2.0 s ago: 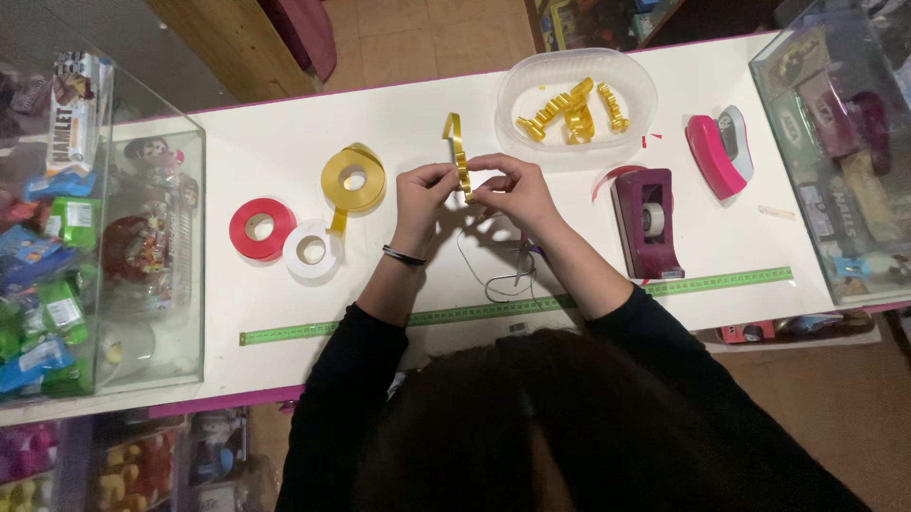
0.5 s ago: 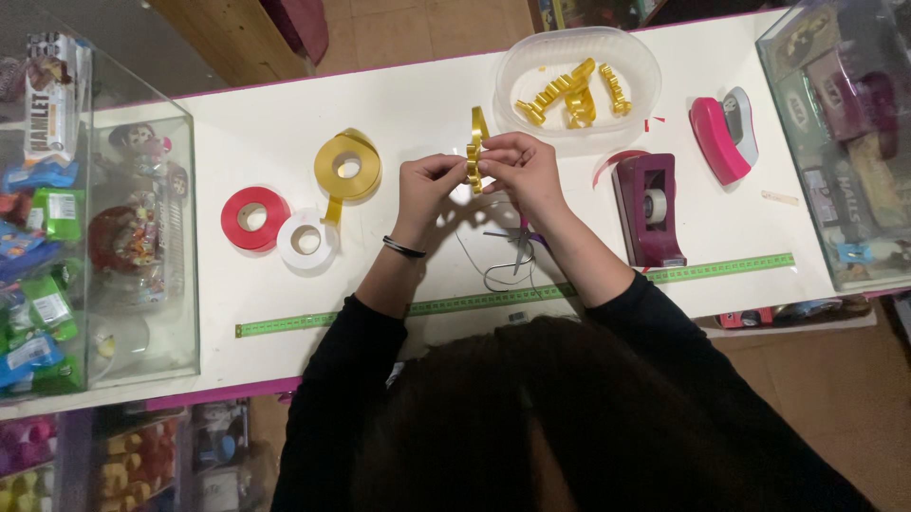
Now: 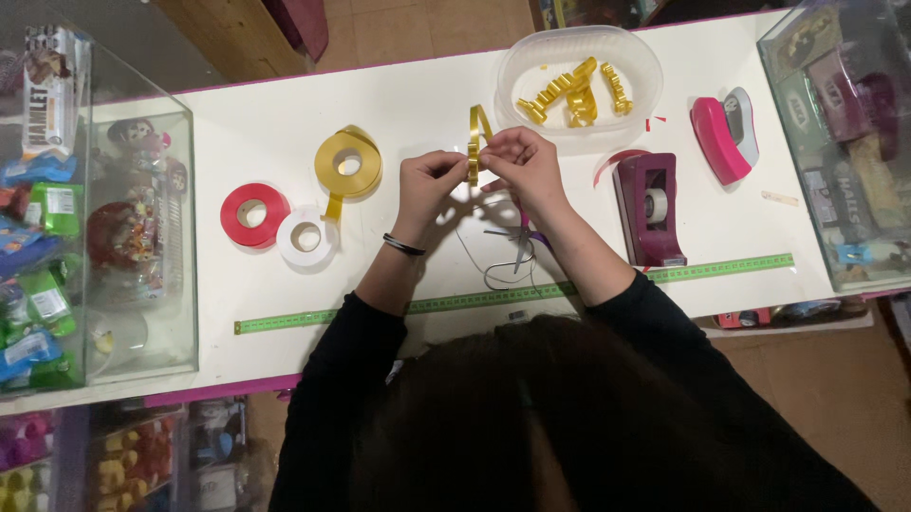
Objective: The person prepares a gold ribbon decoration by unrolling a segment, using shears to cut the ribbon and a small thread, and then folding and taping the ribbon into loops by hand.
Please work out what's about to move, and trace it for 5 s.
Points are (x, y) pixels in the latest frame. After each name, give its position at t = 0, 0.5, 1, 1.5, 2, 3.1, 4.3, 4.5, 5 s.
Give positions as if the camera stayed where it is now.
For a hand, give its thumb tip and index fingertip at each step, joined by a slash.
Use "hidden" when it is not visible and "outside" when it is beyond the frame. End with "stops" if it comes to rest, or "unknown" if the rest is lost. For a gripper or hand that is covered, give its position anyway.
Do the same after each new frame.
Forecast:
looped gold ribbon strip: (474, 148) (473, 148) (489, 165) (480, 177) (474, 175) stops
left hand: (473, 162)/(473, 160) (474, 163)/(475, 161) (483, 180)/(486, 178) (480, 174)/(484, 169) (473, 166)/(474, 163) (469, 165)/(472, 163) (480, 157)/(477, 159) (477, 160)/(472, 157) (471, 162)/(471, 155)
right hand: (480, 160)/(489, 143) (479, 160)/(493, 145) (497, 141)/(495, 122) (485, 155)/(487, 140) (477, 157)/(482, 145) (478, 156)/(488, 146) (476, 160)/(487, 149) (482, 158)/(492, 149) (482, 162)/(502, 156)

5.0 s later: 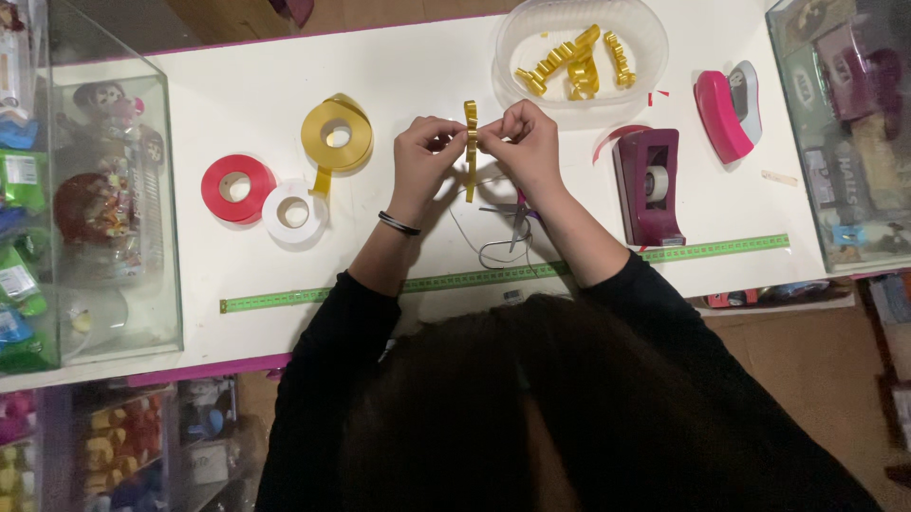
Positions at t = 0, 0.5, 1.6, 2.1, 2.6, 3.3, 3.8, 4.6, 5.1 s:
looped gold ribbon strip: (471, 146) (462, 148) (457, 132) (460, 139) (458, 142) (466, 155) (474, 163) (493, 167) (494, 170)
left hand: (467, 136)/(467, 129) (459, 132)/(461, 126) (455, 130)/(454, 121) (457, 129)/(454, 121) (456, 131)/(456, 124) (463, 138)/(463, 129) (471, 140)/(467, 129) (493, 152)/(495, 140) (494, 154)/(499, 145)
right hand: (478, 136)/(500, 131) (474, 136)/(484, 126) (454, 145)/(460, 131) (453, 149)/(455, 125) (451, 151)/(453, 127) (659, 173)/(657, 173) (686, 230)/(682, 236) (688, 233)/(686, 232) (698, 240)/(692, 245)

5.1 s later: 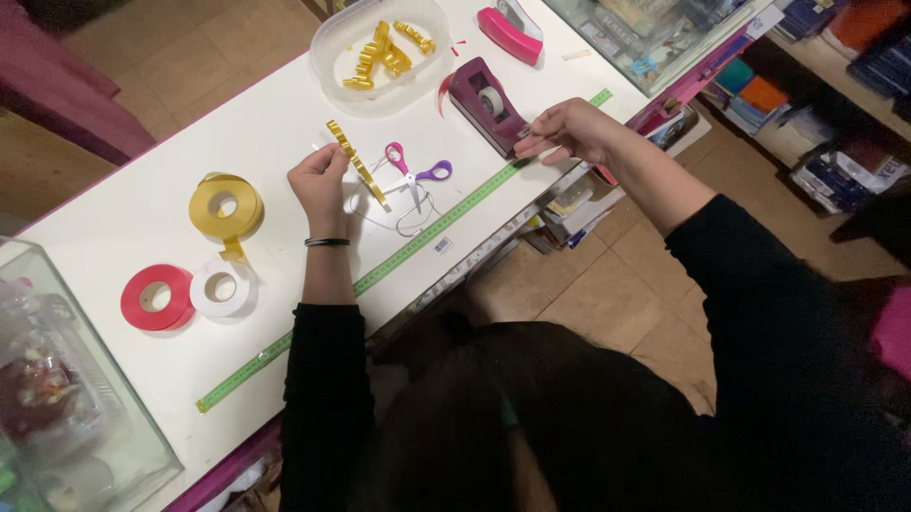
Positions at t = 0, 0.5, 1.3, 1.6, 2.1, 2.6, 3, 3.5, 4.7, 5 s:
looped gold ribbon strip: (356, 162) (353, 163) (361, 162) (358, 164) (347, 175) (319, 169) (348, 186) (286, 189) (326, 152) (329, 153)
left hand: (348, 150)/(347, 142) (344, 151)/(343, 143) (359, 151)/(357, 144) (351, 154)/(350, 149) (343, 161)/(345, 165) (310, 164)/(313, 158) (343, 181)/(338, 171) (294, 171)/(295, 180) (318, 145)/(318, 142) (320, 144)/(321, 142)
right hand: (532, 127)/(532, 135) (533, 134)/(534, 139) (526, 152)/(530, 156) (506, 165)/(506, 167) (390, 164)/(392, 166) (349, 146)/(350, 158) (351, 169)/(350, 174) (355, 159)/(345, 140) (322, 134)/(333, 117) (323, 131)/(331, 117)

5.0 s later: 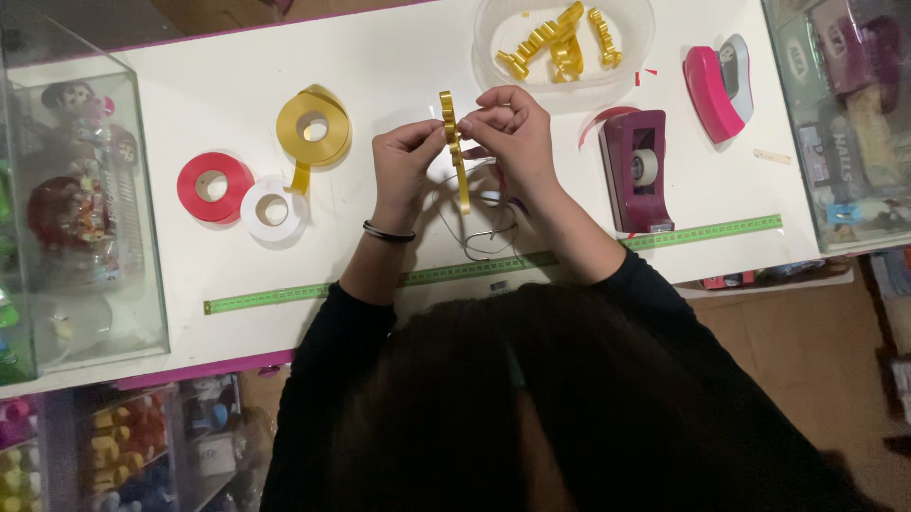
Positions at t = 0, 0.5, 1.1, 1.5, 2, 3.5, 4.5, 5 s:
right hand: (461, 121)/(479, 107) (463, 122)/(483, 107) (464, 124)/(481, 112) (465, 125)/(481, 113) (472, 123)/(467, 113) (467, 136)/(478, 121) (464, 135)/(488, 117) (465, 135)/(491, 122)

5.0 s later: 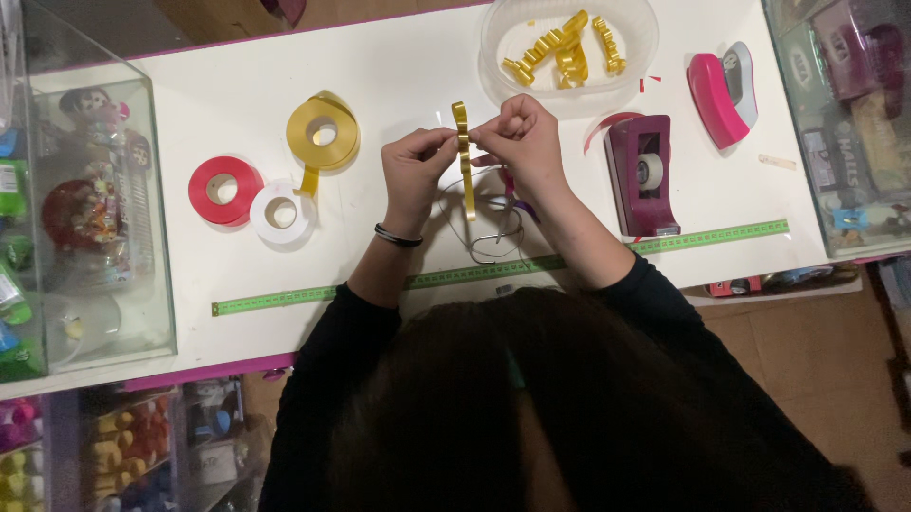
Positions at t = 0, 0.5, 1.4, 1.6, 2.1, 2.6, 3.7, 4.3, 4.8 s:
looped gold ribbon strip: (464, 154) (461, 155) (464, 156) (463, 148) (474, 135) (463, 145) (459, 155) (460, 152) (468, 168)
left hand: (463, 140)/(459, 131) (459, 139)/(458, 132) (464, 142)/(461, 135) (463, 140)/(460, 133) (432, 121)/(435, 112) (462, 129)/(461, 124) (450, 144)/(450, 134) (452, 144)/(452, 134) (464, 155)/(461, 148)
right hand: (471, 135)/(496, 122) (476, 133)/(493, 123) (470, 141)/(491, 123) (466, 135)/(490, 125) (483, 118)/(515, 113) (464, 124)/(505, 113) (461, 136)/(494, 126) (459, 142)/(487, 128) (461, 154)/(471, 134)

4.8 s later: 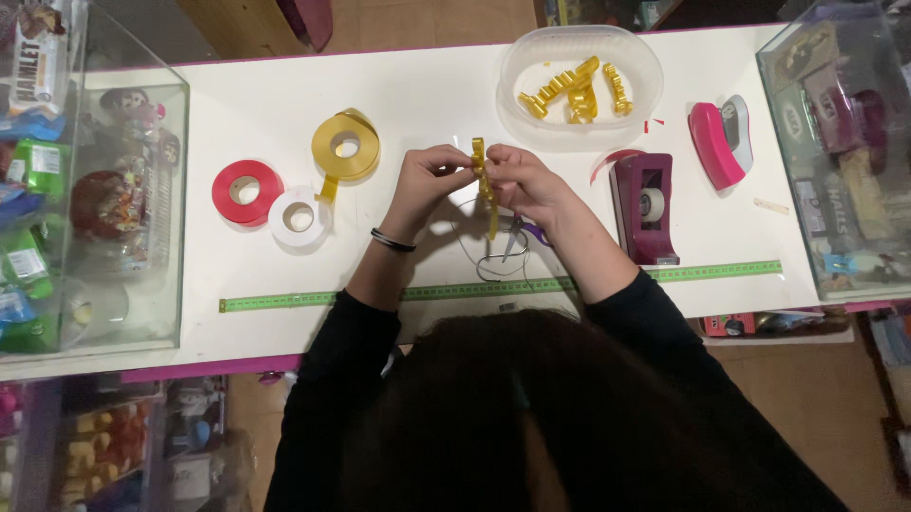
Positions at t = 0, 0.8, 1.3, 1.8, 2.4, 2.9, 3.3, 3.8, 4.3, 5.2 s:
looped gold ribbon strip: (485, 185) (461, 128) (454, 118) (453, 125) (470, 139) (476, 144) (481, 152) (497, 138) (487, 143) (418, 101)
pink and purple scissors: (515, 228) (525, 235) (525, 221) (528, 217) (553, 115) (519, 118) (511, 126) (522, 122) (518, 123) (475, 182)
thin dark thread: (494, 259) (494, 259) (504, 251) (504, 247) (512, 240) (499, 242) stops
left hand: (483, 172)/(481, 165) (450, 115)/(448, 108) (443, 107)/(439, 100) (441, 116)/(439, 112) (461, 127)/(460, 122) (469, 129)/(469, 126) (475, 134)/(474, 133) (487, 141)/(487, 137) (482, 150)/(486, 141) (415, 110)/(419, 110)
right hand: (480, 172)/(490, 155) (533, 239)/(508, 204) (542, 223)/(527, 205) (561, 221)/(538, 204) (519, 148)/(535, 124) (487, 151)/(506, 123) (489, 158)/(488, 137) (498, 150)/(498, 134) (493, 153)/(501, 130) (469, 202)/(461, 193)

